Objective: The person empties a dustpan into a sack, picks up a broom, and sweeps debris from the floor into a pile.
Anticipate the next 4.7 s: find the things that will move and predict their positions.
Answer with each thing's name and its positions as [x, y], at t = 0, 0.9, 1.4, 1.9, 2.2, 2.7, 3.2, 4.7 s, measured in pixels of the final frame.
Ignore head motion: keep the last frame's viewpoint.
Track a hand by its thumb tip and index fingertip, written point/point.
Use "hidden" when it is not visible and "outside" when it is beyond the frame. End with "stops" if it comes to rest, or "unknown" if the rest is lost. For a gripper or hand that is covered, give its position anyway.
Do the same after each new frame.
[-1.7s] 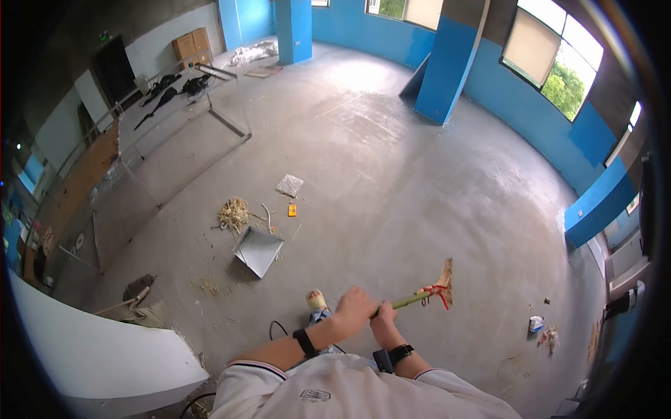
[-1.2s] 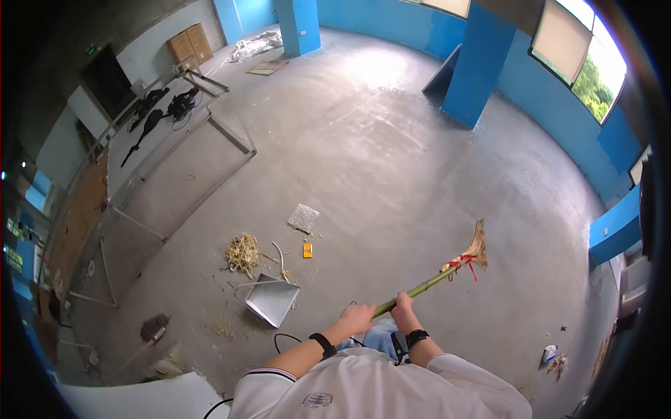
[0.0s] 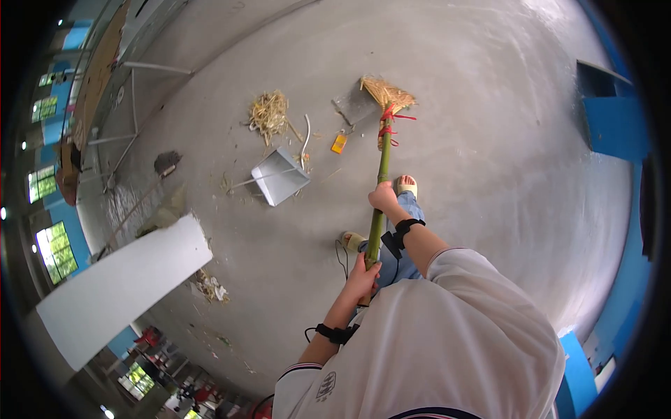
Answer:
straw broom with green bamboo handle: [385, 159] [287, 277] [288, 201] [285, 136] [289, 135] [269, 182] [248, 233] [230, 362]
metal dustpan with wire handle: [279, 177] [279, 177] [279, 177] [279, 177] [277, 176] [248, 227] [265, 311] [273, 327]
small orange packet: [339, 144] [325, 191] [332, 179] stops
left hand: [381, 265]/[373, 255] [285, 357]/[288, 344] [210, 274]/[212, 266] [233, 197]/[227, 185] [237, 198]/[235, 201] [210, 291]/[212, 297] [250, 346]/[252, 348] [264, 356]/[265, 358]
right hand: [375, 194]/[386, 188] [307, 278]/[311, 276] [293, 201]/[294, 201] [301, 136]/[296, 133] [300, 130]/[301, 122] [266, 165]/[268, 166] [216, 213]/[220, 213] [256, 350]/[252, 348]

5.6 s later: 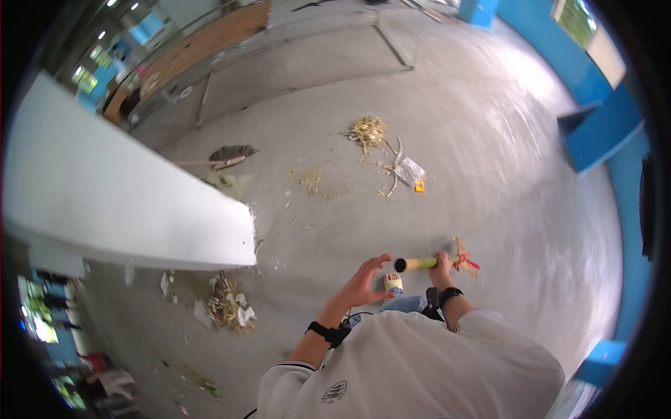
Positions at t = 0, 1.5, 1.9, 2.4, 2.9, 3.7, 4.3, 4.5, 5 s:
straw broom with green bamboo handle: [440, 262] [441, 139] [417, 142] [321, 205] [264, 249] [399, 198] [415, 227] [347, 248] [243, 305]
clear bubble wrap piece: [409, 171] [409, 171] [409, 171] [309, 166] [246, 216] [274, 241] stops
small orange packet: [419, 185] [419, 185] [419, 185] [419, 185] [419, 185] [419, 185] [419, 185] [419, 185] [266, 269]
white cord piece: [397, 164] [397, 164] [397, 164] [323, 150] [267, 200] [321, 219] stops
left hand: [391, 295]/[388, 258] [438, 122]/[431, 119] [406, 130]/[401, 129] [283, 219]/[278, 221] [224, 271]/[220, 274] [389, 229]/[388, 221] [400, 257]/[394, 253] [324, 294]/[318, 290] [216, 350]/[211, 348]
right hand: [436, 253]/[442, 251] [434, 162]/[434, 166] [416, 168]/[417, 169] [337, 232]/[341, 228] [286, 278]/[289, 273] [399, 218]/[402, 218] [414, 241]/[415, 241] [349, 260]/[351, 259] [255, 315]/[256, 316]

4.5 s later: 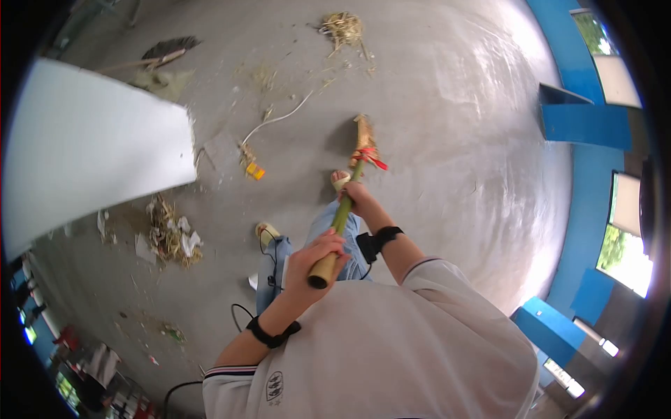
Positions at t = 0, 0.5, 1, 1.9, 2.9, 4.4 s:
straw broom with green bamboo handle: [355, 178] [205, 266] [215, 264] [255, 225] [135, 329] [418, 8]
small orange packet: [255, 171] [227, 186] [200, 199] [200, 199] [156, 272] hidden
left hand: [348, 260]/[339, 254] [198, 356]/[192, 356] [218, 371]/[217, 370] [253, 325]/[258, 323] [162, 409]/[157, 412] [396, 2]/outside
right hand: [341, 186]/[342, 185] [216, 265]/[217, 265] [227, 265]/[228, 264] [275, 215]/[276, 212] [158, 310]/[162, 305] [413, 34]/[412, 37]

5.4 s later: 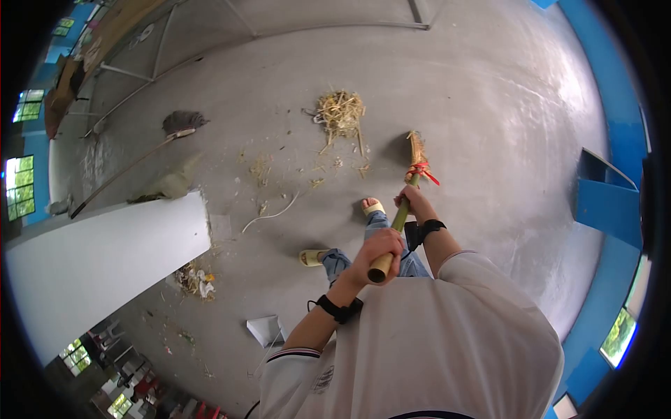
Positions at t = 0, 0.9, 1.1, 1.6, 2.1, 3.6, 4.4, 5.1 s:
straw broom with green bamboo handle: [410, 191] [252, 269] [226, 278] [181, 291] [169, 322] [205, 338] [171, 339] [229, 345]
clear bubble wrap piece: [220, 227] [220, 227] [220, 227] [220, 227] [147, 295] [212, 281] stops
white cord piece: [270, 216] [270, 216] [270, 216] [166, 279] [161, 313] [222, 299] stops
thin bamboo stick: [361, 142] [215, 226] [197, 236] [280, 159] stops
left hand: [394, 253]/[393, 252] [242, 342]/[236, 343] [221, 347]/[216, 347] [167, 344]/[164, 344] [163, 365]/[160, 365] [195, 389]/[194, 392] [171, 382]/[170, 382] [205, 388]/[203, 389]
right hand: [399, 193]/[398, 195] [280, 245]/[282, 247] [254, 263]/[257, 263] [207, 286]/[207, 287] [191, 314]/[193, 313] [229, 319]/[232, 320] [186, 336]/[185, 336] [245, 322]/[246, 322]

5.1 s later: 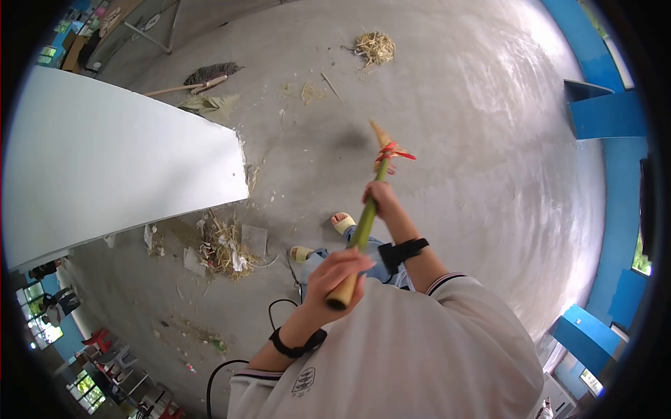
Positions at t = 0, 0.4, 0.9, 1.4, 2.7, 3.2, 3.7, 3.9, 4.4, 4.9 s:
straw broom with green bamboo handle: [380, 180] [358, 203] [235, 290] [323, 223] [276, 236] [335, 86] outside outside outside [357, 53]
clump of straw scraps: [374, 48] [374, 48] [374, 48] [374, 48] [374, 48] [374, 48] [374, 48] [374, 48] outside [316, 29]
left hand: [360, 277]/[365, 270] [349, 299]/[351, 290] [298, 360]/[289, 346] [318, 338]/[317, 334] [381, 256]/[389, 241] [418, 73]/[426, 50] outside outside outside [428, 62]/[421, 59]
right hand: [367, 185]/[368, 186] [347, 214]/[349, 214] [249, 297]/[252, 296] [319, 229]/[321, 231] [279, 239]/[282, 242] [346, 122]/[344, 121] [421, 11]/[419, 14] [418, 5]/[419, 8] [398, 25]/[400, 25] [365, 90]/[367, 89]

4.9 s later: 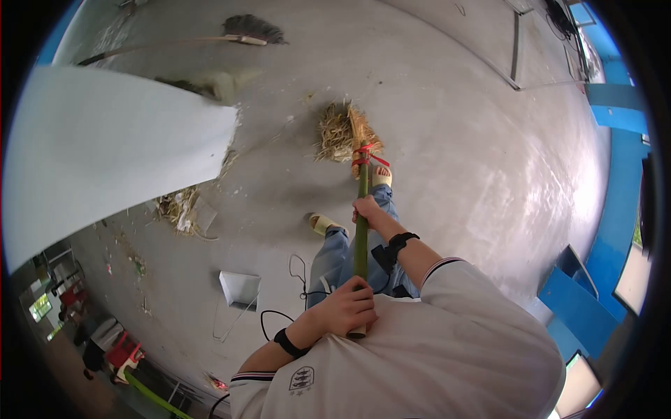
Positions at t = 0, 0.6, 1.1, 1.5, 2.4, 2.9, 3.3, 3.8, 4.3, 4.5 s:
straw broom with green bamboo handle: [363, 189] [294, 252] [460, 228] [419, 228] [179, 285] [163, 305] [235, 302] [181, 284] [128, 306] [143, 316]
clump of straw scraps: [340, 132] [269, 229] [338, 218] [338, 218] [133, 281] [115, 315] [209, 217] [209, 217] [125, 281] [97, 324]
left hand: [376, 318]/[370, 315] [308, 385]/[299, 391] [446, 316]/[448, 317] [398, 314]/[397, 317] [162, 348]/[162, 350] [168, 382]/[162, 380] [232, 389]/[229, 389] [160, 345]/[156, 346] [110, 349]/[107, 350] [109, 346]/[105, 338]
right hand: [353, 204]/[355, 204] [278, 238]/[281, 236] [430, 215]/[431, 216] [391, 224]/[392, 224] [198, 274]/[199, 271] [184, 292]/[186, 293] [262, 270]/[264, 271] [210, 260]/[213, 257] [153, 285]/[154, 281] [169, 287]/[174, 282]

